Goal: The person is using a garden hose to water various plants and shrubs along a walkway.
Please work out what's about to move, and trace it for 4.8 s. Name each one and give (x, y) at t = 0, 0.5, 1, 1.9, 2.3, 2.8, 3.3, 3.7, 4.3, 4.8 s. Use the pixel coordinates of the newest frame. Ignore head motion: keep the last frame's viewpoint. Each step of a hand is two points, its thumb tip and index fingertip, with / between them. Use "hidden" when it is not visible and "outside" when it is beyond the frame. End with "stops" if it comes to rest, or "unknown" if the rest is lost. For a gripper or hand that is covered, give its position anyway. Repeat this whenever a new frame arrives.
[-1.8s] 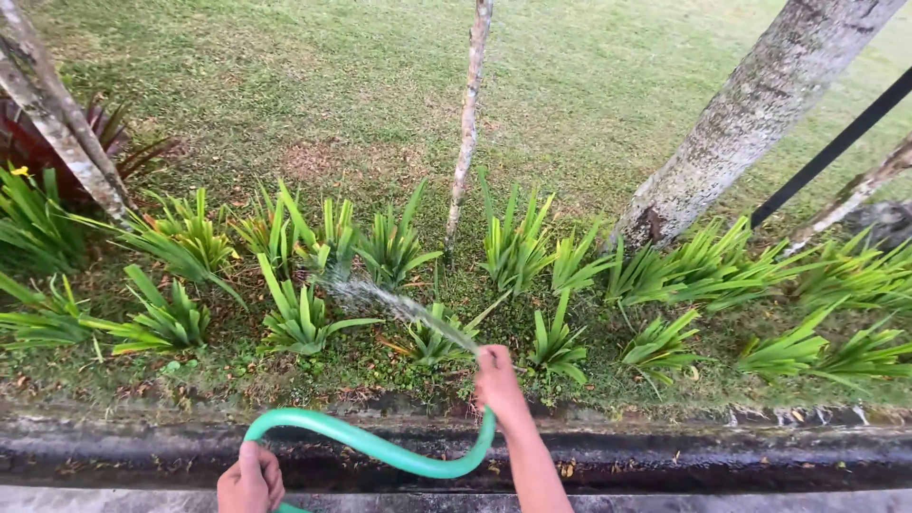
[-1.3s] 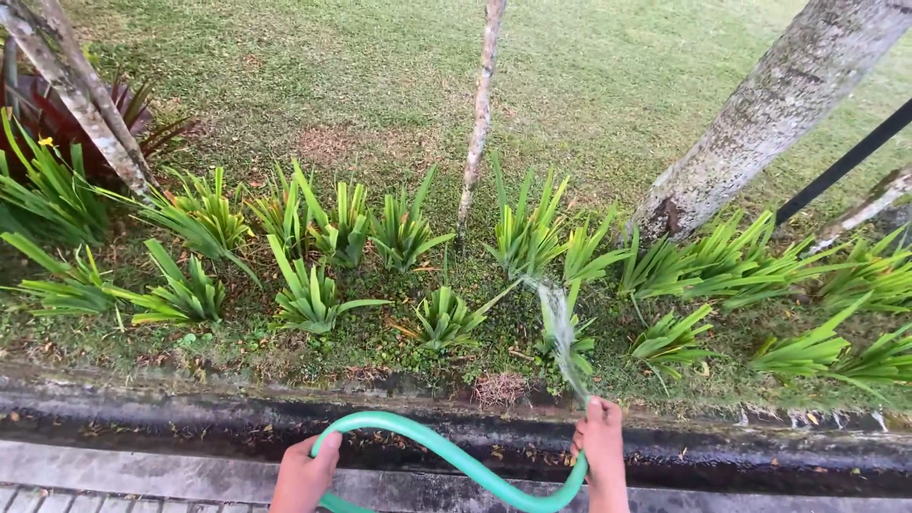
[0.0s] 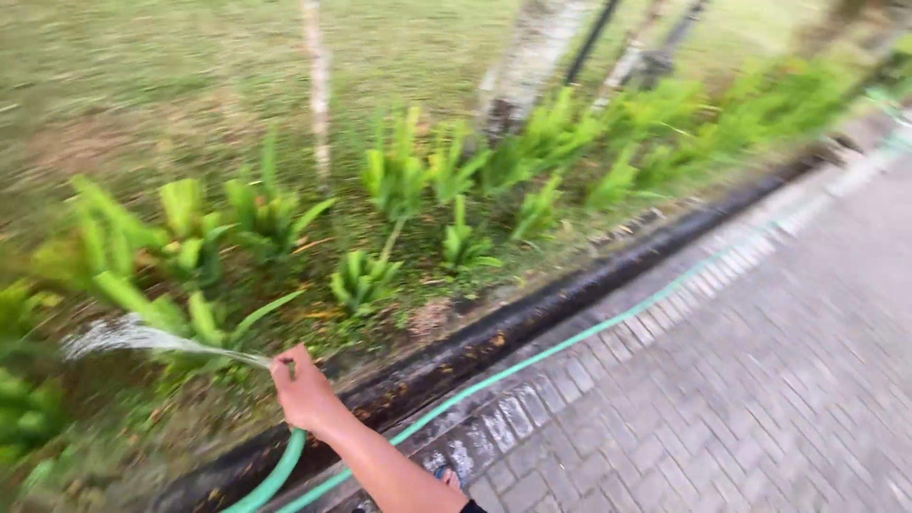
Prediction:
green garden hose: (274, 482) (373, 478) outside outside outside outside outside outside outside outside
right hand: (275, 364)/(280, 367) (445, 347)/(445, 348) (325, 414)/(326, 416) (389, 414)/(394, 412) (253, 452)/(260, 448) (135, 510)/(149, 502) outside outside outside outside

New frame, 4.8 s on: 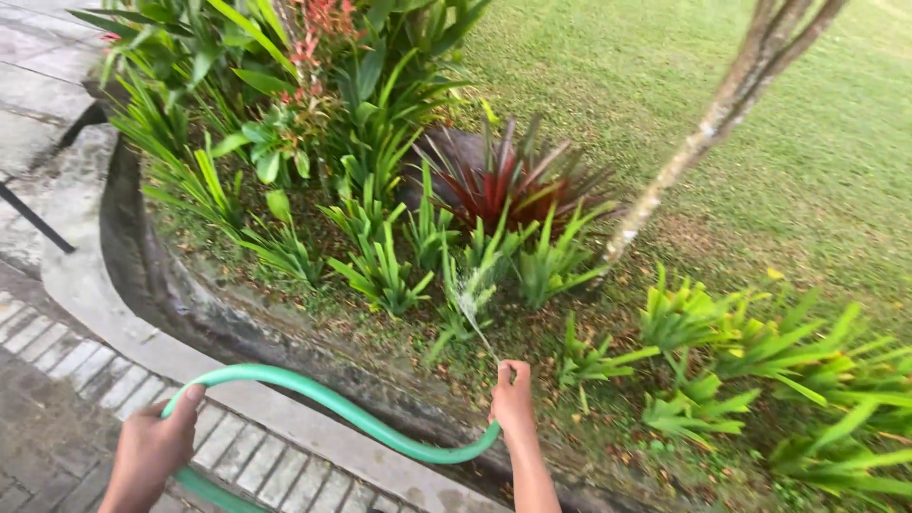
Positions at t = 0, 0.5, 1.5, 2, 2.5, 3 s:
green garden hose: (349, 412) (298, 396) (163, 298) (117, 276) (92, 276) (43, 229)
left hand: (199, 391)/(195, 429) (126, 391)/(136, 424) (22, 276)/(19, 309) outside outside outside
right hand: (503, 363)/(503, 365) (428, 337)/(429, 339) (340, 287)/(344, 291) (298, 260)/(306, 264) (240, 237)/(247, 242) (194, 196)/(203, 202)

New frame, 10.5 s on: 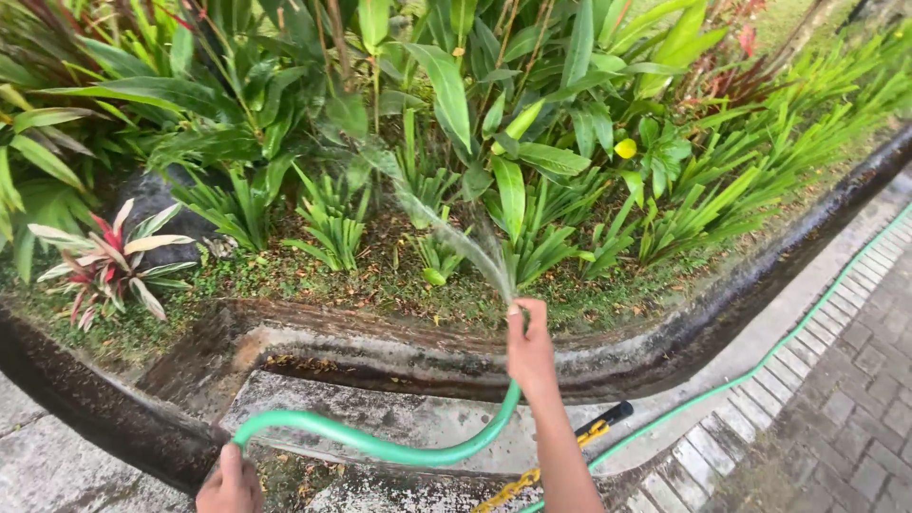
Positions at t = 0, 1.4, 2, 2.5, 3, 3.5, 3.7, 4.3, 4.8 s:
green garden hose: (382, 449) (454, 415) (442, 458) (527, 407) (553, 382) (518, 384) (556, 377) (541, 394) (537, 394)
left hand: (230, 448)/(254, 471) (291, 424)/(305, 456) (300, 425)/(322, 441) (363, 404)/(362, 410) (405, 360)/(415, 384) (432, 355)/(446, 377) (410, 365)/(421, 381) (407, 378)/(414, 387) (403, 393)/(415, 403)
right hand: (513, 310)/(516, 305) (616, 288)/(615, 286) (551, 277)/(552, 271) (664, 292)/(665, 289) (652, 308)/(647, 305) (632, 295)/(628, 290) (676, 268)/(671, 264) (655, 265)/(653, 262) (634, 255)/(631, 248)

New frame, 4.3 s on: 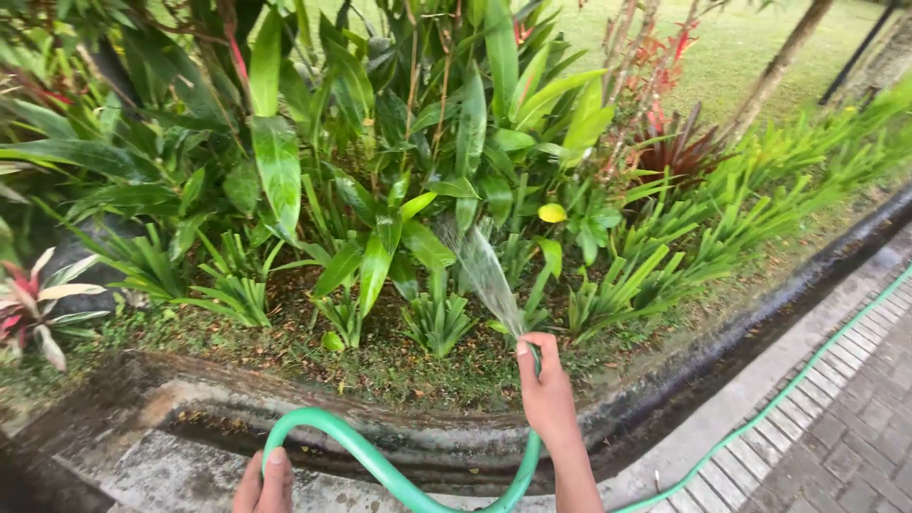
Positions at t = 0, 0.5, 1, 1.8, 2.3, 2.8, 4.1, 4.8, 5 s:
green garden hose: (399, 484) (390, 485) (369, 504) (427, 507) (532, 476) (500, 479) (557, 481) (551, 501) (538, 499)
left hand: (275, 454)/(286, 464) (263, 472)/(280, 483) (281, 475)/(296, 477) (299, 477)/(310, 491) (390, 496)/(382, 502) (369, 491)/(365, 490) (470, 502)/(466, 512) outside (421, 511)/(414, 507)
right hand: (524, 346)/(528, 341) (497, 335)/(501, 326) (479, 366)/(481, 357) (507, 345)/(508, 339) (615, 308)/(617, 304) (574, 314)/(573, 309) (586, 344)/(581, 342) (519, 333)/(510, 329) (503, 350)/(496, 349)

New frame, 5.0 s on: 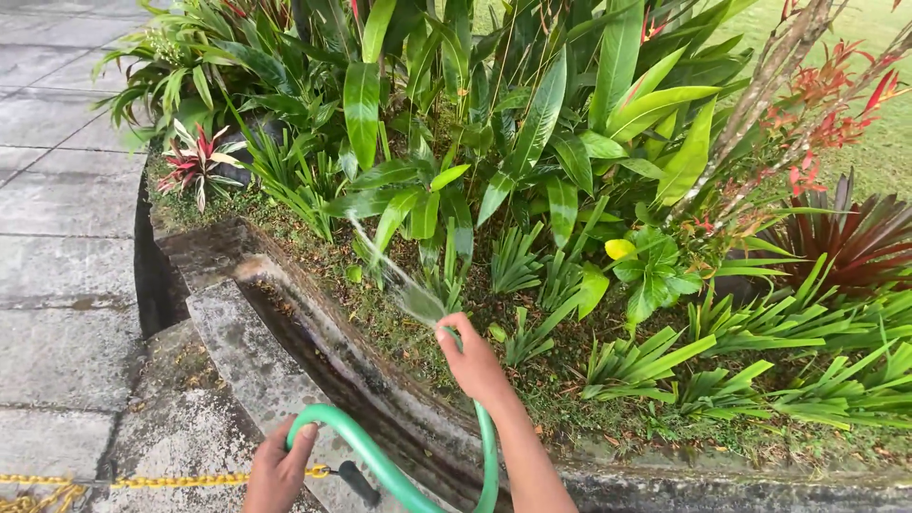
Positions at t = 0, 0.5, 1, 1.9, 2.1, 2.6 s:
green garden hose: (399, 487) (422, 435) (462, 440) (404, 468) (400, 463) (395, 485)
left hand: (310, 428)/(313, 424) (322, 351)/(314, 363) (363, 359)/(345, 372) (328, 373)/(327, 381) (320, 370)/(324, 373) (318, 371)/(320, 368)
right hand: (439, 335)/(439, 334) (516, 335)/(518, 332) (609, 395)/(617, 397) (511, 355)/(515, 354) (506, 345)/(509, 345) (453, 349)/(456, 345)

